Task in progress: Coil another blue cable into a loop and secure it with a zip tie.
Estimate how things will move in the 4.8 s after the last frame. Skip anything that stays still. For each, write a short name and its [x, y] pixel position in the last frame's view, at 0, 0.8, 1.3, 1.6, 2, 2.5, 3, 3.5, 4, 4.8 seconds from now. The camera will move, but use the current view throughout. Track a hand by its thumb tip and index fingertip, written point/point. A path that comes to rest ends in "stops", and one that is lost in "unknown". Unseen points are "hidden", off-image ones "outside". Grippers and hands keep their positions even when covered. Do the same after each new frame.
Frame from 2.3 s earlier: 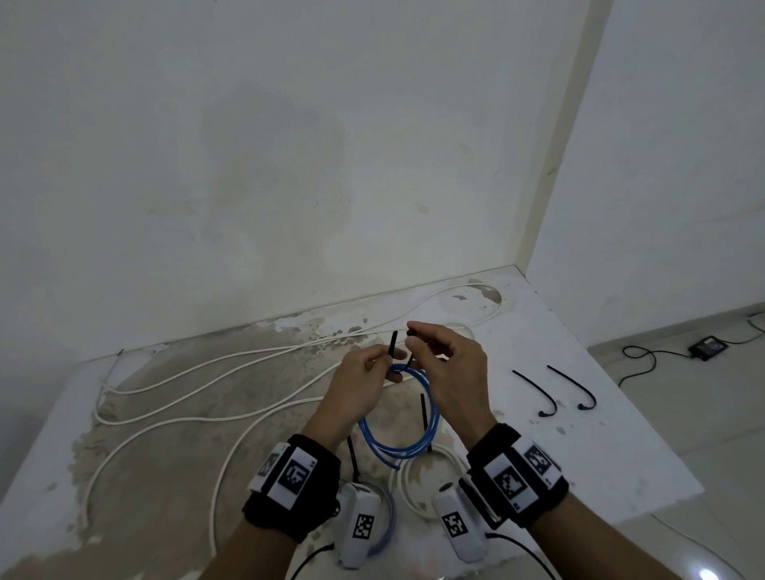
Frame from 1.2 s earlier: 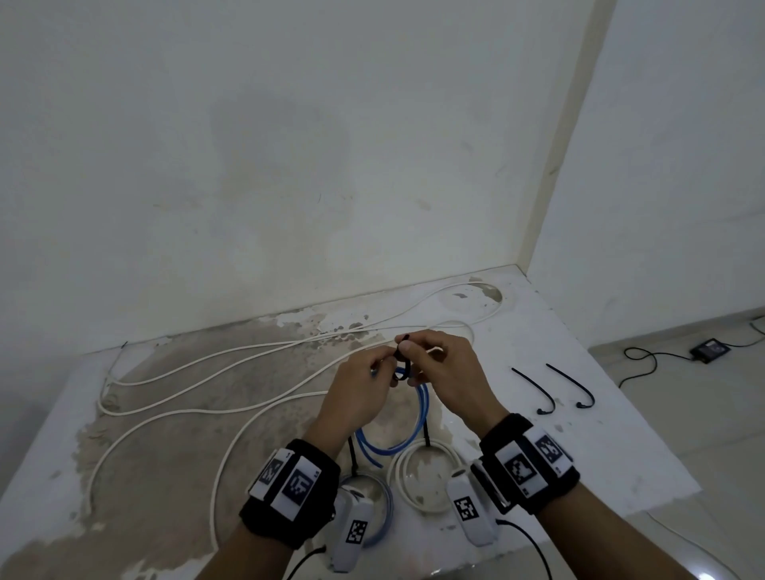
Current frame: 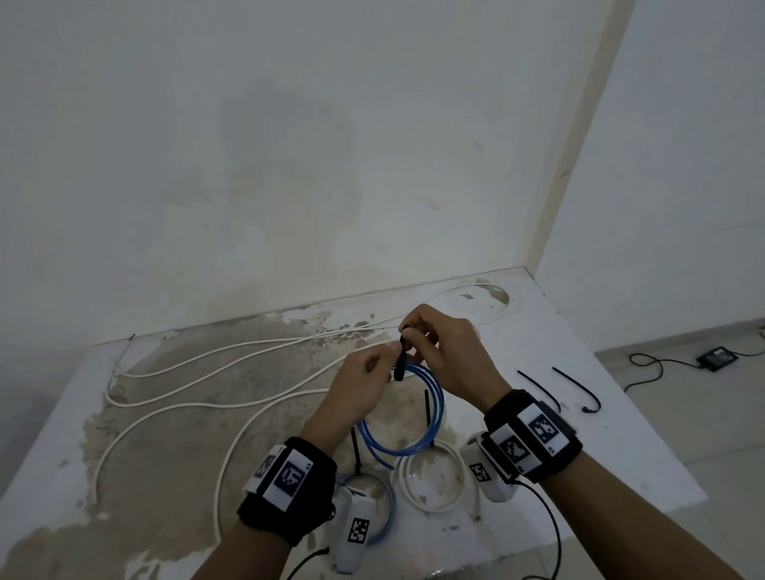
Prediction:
blue cable: [402, 413] [408, 399] [404, 400] [409, 397] [417, 392] [432, 399] [423, 405] [410, 407] [382, 420] [297, 429]
black zip tie: [402, 356] [401, 337] [400, 335] [404, 337] [406, 318] [413, 309] [404, 313] [397, 316] [366, 332] [258, 497]
left hand: [396, 339]/[413, 360] [391, 328]/[405, 347] [401, 322]/[409, 344] [404, 326]/[405, 351] [406, 323]/[402, 349] [417, 332]/[409, 357] [411, 334]/[411, 353] [400, 341]/[399, 361] [376, 354]/[367, 377] [271, 421]/[277, 421]
right hand: [407, 328]/[407, 334] [416, 312]/[411, 317] [411, 311]/[406, 316] [414, 312]/[409, 316] [416, 303]/[409, 309] [417, 298]/[416, 308] [410, 319]/[411, 330] [404, 320]/[401, 331] [377, 337]/[375, 347] [329, 425]/[319, 426]

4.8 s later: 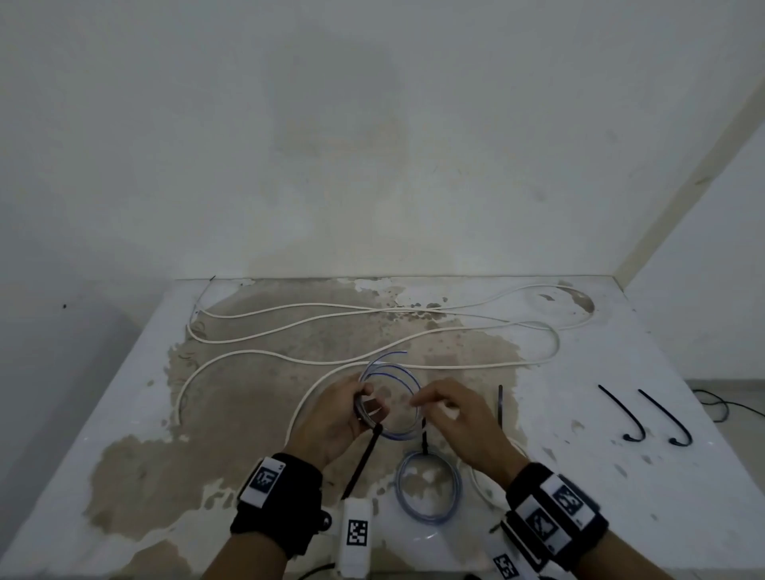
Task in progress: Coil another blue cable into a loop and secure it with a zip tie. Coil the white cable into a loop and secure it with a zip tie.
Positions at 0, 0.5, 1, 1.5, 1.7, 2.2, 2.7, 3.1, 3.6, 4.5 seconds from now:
blue cable: [391, 399] [367, 443] stops
black zip tie: [363, 459] [365, 517] [355, 523] [355, 523] [355, 523] [355, 523] hidden hidden hidden hidden
thick white cable: [365, 358] [365, 358] [365, 358] [356, 358] [362, 355] [414, 323] [474, 231] [510, 274] [526, 257] [435, 241]
left hand: [363, 386]/[372, 388] [332, 433]/[339, 432] [309, 449]/[307, 436] [281, 433]/[289, 443] [285, 396]/[301, 397] [366, 262]/[395, 273] [379, 96]/[413, 81] [506, 158]/[532, 163] [563, 183]/[612, 205] [403, 154]/[428, 145]
right hand: [425, 403]/[416, 402] [388, 427]/[381, 426] [386, 449]/[395, 432] [384, 446]/[382, 429] [372, 411]/[368, 384] [435, 275]/[454, 267] [524, 277]/[520, 271] [591, 278]/[565, 278] [635, 184]/[595, 189] [521, 339]/[536, 356]

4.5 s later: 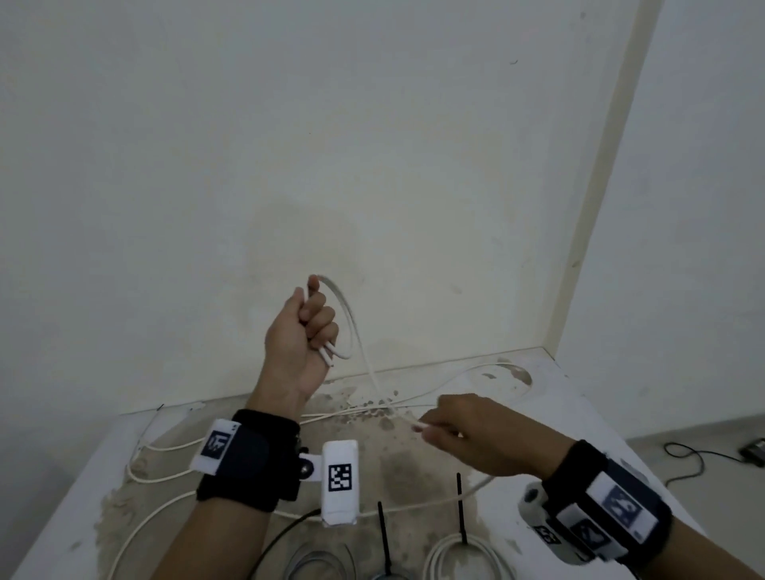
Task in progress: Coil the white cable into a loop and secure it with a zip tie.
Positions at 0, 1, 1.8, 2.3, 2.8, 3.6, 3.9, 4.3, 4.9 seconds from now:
thick white cable: [356, 347] [407, 357] [275, 295] [343, 333] [366, 367] [392, 370] [387, 366] [255, 296] [334, 332]
left hand: [304, 289]/[319, 283] [370, 312]/[397, 339] [212, 267]/[226, 279] [313, 298]/[333, 322] [347, 333]/[356, 366] [341, 333]/[374, 339] [343, 319]/[363, 337] [189, 280]/[216, 284] [314, 305]/[335, 315]
right hand: [423, 430]/[443, 444] [439, 303]/[421, 331] [437, 378]/[426, 382] [379, 351]/[373, 378] [395, 321]/[394, 347] [398, 321]/[398, 348] [397, 320]/[392, 339] [430, 371]/[417, 372] [365, 387]/[355, 403]

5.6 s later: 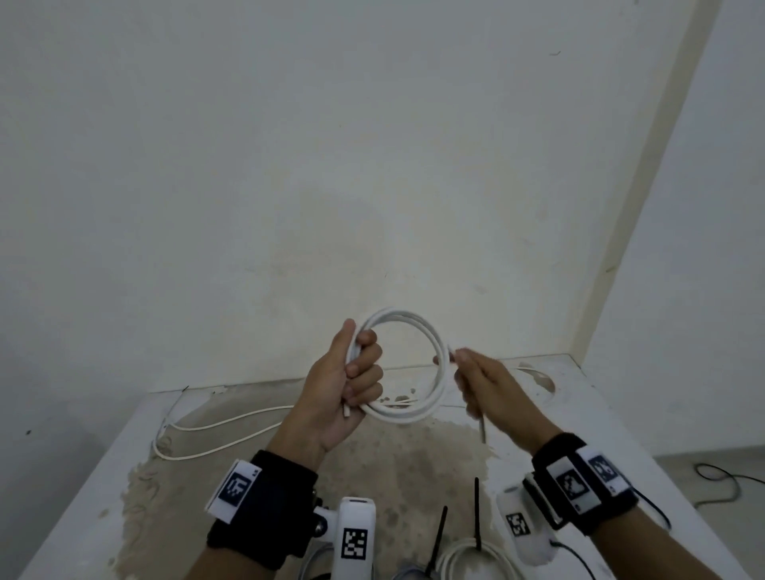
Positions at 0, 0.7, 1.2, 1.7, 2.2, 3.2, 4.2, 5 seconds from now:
thick white cable: [400, 365] [431, 370] [444, 364] [454, 416] [470, 420] [453, 387] [455, 430] [445, 437]
black zip tie: hidden [607, 498] [607, 498] [607, 498] [600, 487] [499, 384] [473, 364] [466, 369]
left hand: [353, 321]/[366, 345] [386, 357]/[410, 354] [410, 366]/[428, 368] [434, 349]/[451, 381] [454, 352]/[462, 385] [433, 332]/[449, 364] [438, 361]/[461, 344] [435, 368]/[457, 365]
right hand: [463, 346]/[439, 360] [473, 359]/[453, 363] [486, 345]/[468, 352] [491, 385]/[470, 395] [597, 488]/[579, 475] [509, 378]/[504, 388] [479, 360]/[477, 361] [468, 367]/[466, 356]

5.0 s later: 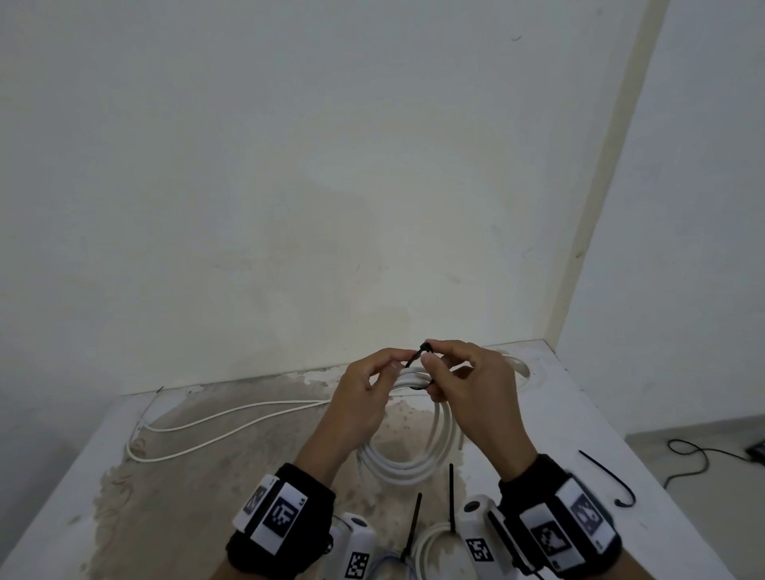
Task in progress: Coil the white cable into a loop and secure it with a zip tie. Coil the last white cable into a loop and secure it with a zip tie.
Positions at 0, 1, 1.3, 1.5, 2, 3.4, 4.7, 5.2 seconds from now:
thick white cable: [406, 426] [406, 410] [405, 404] [417, 397] [418, 404] [406, 394] outside outside
black zip tie: [420, 358] [400, 355] [395, 349] [392, 338] [412, 327] [405, 317] [220, 528] [220, 528]
left hand: [396, 358]/[419, 354] [395, 333]/[417, 330] [387, 326]/[410, 321] [387, 319]/[411, 323] [411, 328]/[422, 332] [366, 361]/[384, 366] unknown
right hand: [429, 356]/[426, 345] [406, 333]/[399, 332] [395, 320]/[397, 329] [397, 309]/[402, 316] [410, 288]/[413, 295] [432, 356]/[417, 368] unknown

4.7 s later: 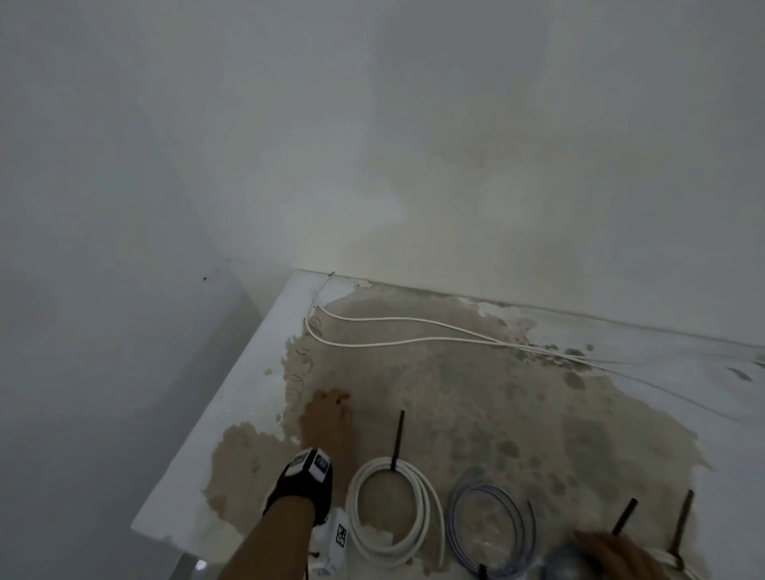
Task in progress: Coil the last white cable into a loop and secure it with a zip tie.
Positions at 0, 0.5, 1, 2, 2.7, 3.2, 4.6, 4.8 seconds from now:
thin white cable: [490, 342] hidden hidden [465, 402] [614, 412] [581, 283] [684, 370] outside

